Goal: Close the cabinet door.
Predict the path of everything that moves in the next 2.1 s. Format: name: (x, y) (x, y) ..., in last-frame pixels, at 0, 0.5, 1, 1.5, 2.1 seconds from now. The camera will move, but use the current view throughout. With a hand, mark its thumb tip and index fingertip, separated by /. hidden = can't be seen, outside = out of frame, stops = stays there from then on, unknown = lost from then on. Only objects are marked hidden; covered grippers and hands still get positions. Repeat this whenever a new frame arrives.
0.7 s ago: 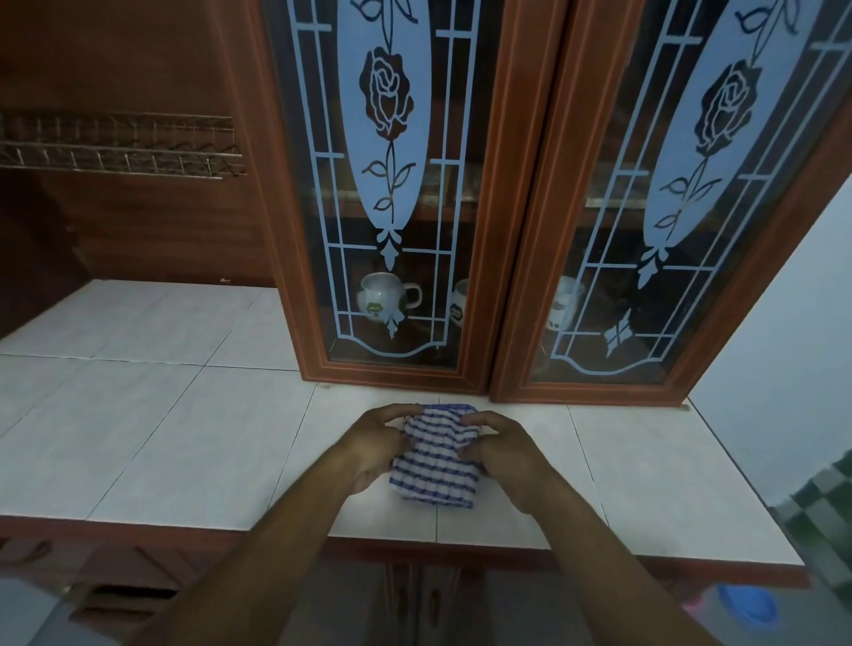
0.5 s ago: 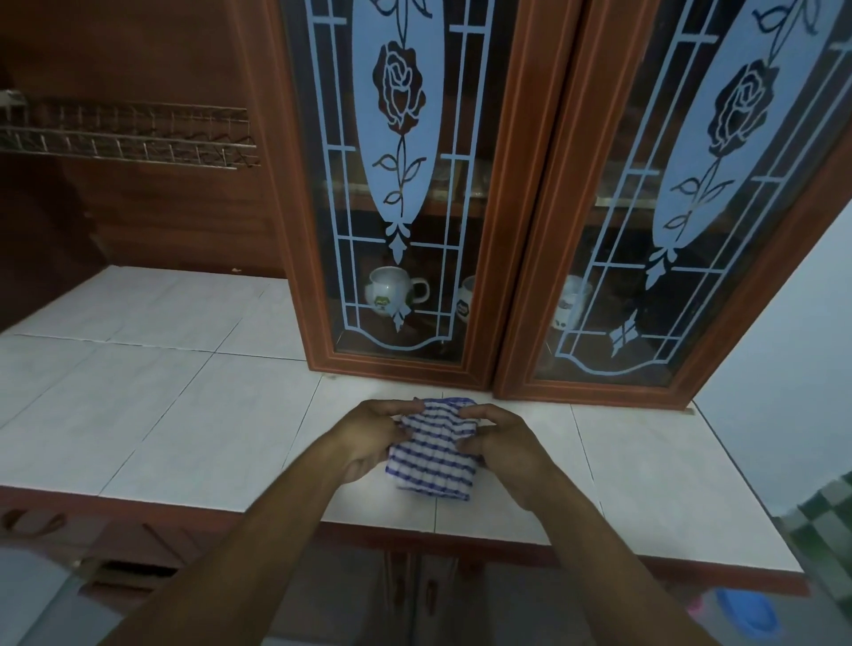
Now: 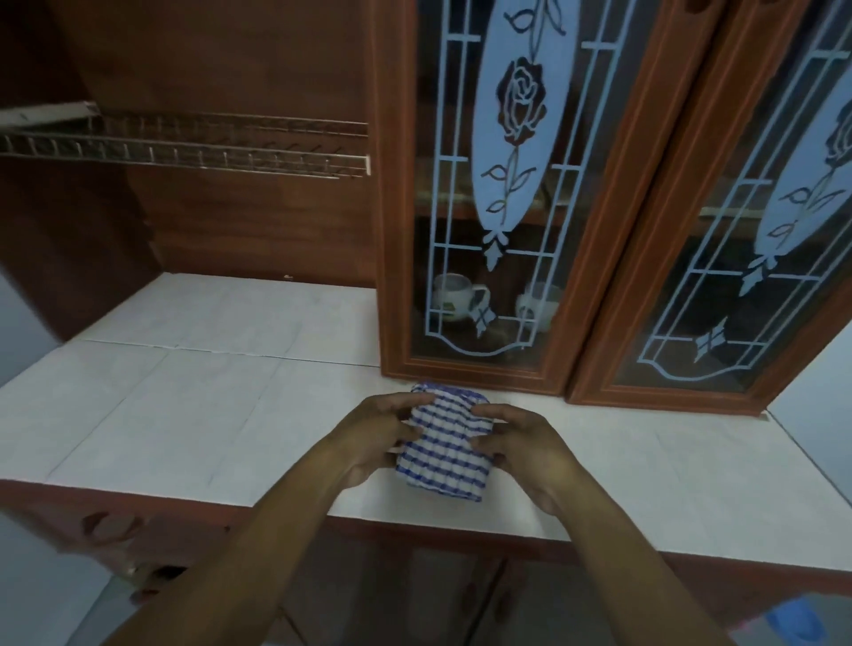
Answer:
blue and white checkered cloth: (445, 442) (314, 426) (212, 415) (170, 412) (137, 406)
left hand: (417, 435)/(438, 400) (289, 422)/(310, 387) (186, 419)/(204, 389) (143, 412)/(167, 388) (107, 402)/(132, 372)
right hand: (469, 445)/(466, 411) (340, 428)/(340, 392) (238, 419)/(232, 387) (196, 417)/(199, 396) (171, 420)/(186, 394)

